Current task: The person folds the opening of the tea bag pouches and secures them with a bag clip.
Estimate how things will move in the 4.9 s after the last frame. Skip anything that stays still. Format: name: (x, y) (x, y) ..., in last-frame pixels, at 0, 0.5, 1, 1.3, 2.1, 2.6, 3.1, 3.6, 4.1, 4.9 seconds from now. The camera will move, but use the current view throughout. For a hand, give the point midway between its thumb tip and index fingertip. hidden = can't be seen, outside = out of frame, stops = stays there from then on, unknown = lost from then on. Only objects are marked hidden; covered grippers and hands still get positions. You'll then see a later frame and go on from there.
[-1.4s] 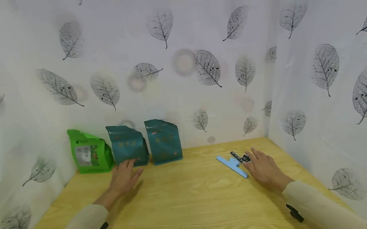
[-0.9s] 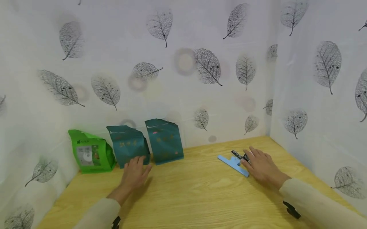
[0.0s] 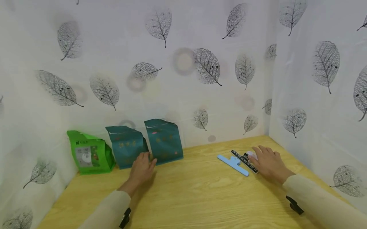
dark teal tea pouch: (164, 141) (164, 141) (164, 141) (165, 142) (165, 143) (165, 144) (165, 145) (168, 146) (170, 149) (175, 152)
lilac bag clip: (252, 155) (252, 155) (252, 155) (252, 155) (252, 155) (252, 155) (252, 155) (252, 155) (261, 162) (261, 162)
left hand: (152, 157) (153, 155) (153, 154) (153, 155) (155, 157) (155, 156) (154, 156) (155, 158) (158, 162) (161, 166)
right hand: (251, 152) (264, 153) (266, 156) (267, 158) stops

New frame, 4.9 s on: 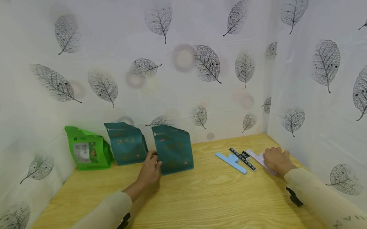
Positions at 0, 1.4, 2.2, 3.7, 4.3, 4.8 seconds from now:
dark teal tea pouch: (174, 149) (185, 158) (192, 163) (199, 169) stops
lilac bag clip: (260, 160) (259, 162) (255, 164) (242, 174) (237, 185) (237, 187)
black bag clip with white lettering: (243, 159) (243, 159) (240, 160) (230, 161) (231, 168) (231, 168)
light blue bag clip: (232, 162) (232, 162) (232, 162) (225, 166) (226, 172) (226, 172)
left hand: (160, 163) (170, 172) (175, 176) (182, 185) (182, 185) (178, 168)
right hand: (267, 158) (265, 159) (260, 161) (248, 171) (245, 180) (242, 174)

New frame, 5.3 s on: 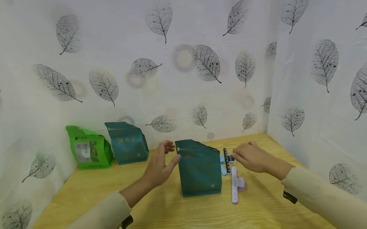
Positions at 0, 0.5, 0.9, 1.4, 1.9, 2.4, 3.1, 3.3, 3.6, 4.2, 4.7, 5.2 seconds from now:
left hand: (177, 150) (185, 135) (196, 135) (199, 145) (199, 148) (198, 150) (200, 152) (200, 154) (199, 152) (197, 150) (198, 153) (197, 154)
right hand: (235, 159) (222, 147) (211, 142) (206, 149) (206, 155) (207, 156) (211, 161) (211, 162) (212, 161) stops

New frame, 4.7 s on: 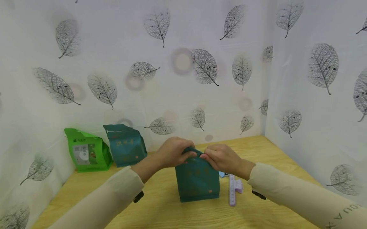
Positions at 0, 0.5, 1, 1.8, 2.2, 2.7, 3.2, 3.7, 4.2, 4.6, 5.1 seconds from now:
lilac bag clip: (233, 188) (233, 188) (233, 188) (233, 188) (233, 188) (237, 188) (244, 184) (235, 168) (230, 156) (221, 152) (217, 156)
right hand: (205, 160) (207, 160) (222, 170) (240, 186) (241, 187) (243, 185) (245, 178) (238, 164) (229, 151) (222, 147) (218, 152)

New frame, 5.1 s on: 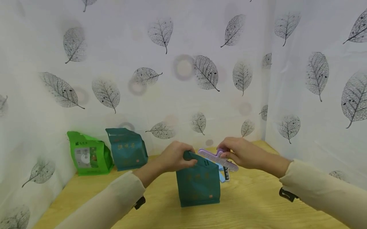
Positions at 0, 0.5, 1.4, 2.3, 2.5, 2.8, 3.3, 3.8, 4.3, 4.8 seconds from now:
lilac bag clip: (218, 159) (214, 160) (204, 158) stops
left hand: (196, 160) (195, 161) (195, 160) (196, 159) (193, 159) (184, 162) (174, 169) (167, 181) (184, 195) (185, 195)
right hand: (219, 155) (215, 157) (204, 154) (208, 163) (208, 163) (210, 167) (214, 174) (220, 185) (230, 176) (227, 178)

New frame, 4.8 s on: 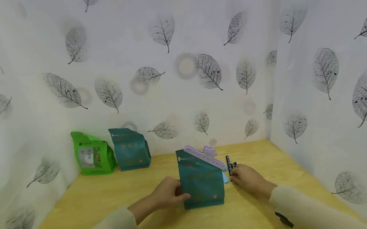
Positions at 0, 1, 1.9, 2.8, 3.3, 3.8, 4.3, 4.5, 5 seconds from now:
dark teal tea pouch: (201, 181) (198, 174) (190, 161) (185, 148) (185, 144) (185, 142) stops
lilac bag clip: (206, 157) (203, 154) (193, 140) (188, 129) (187, 126) stops
black bag clip with white lettering: (230, 167) (231, 171) (229, 172) (230, 170) (230, 174) (229, 176) stops
left hand: (187, 196) (183, 189) (176, 175) (175, 162) (175, 156) (174, 152) (172, 152) (168, 150) (145, 152)
right hand: (231, 179) (233, 181) (234, 181) (234, 182) (235, 184) (234, 186) stops

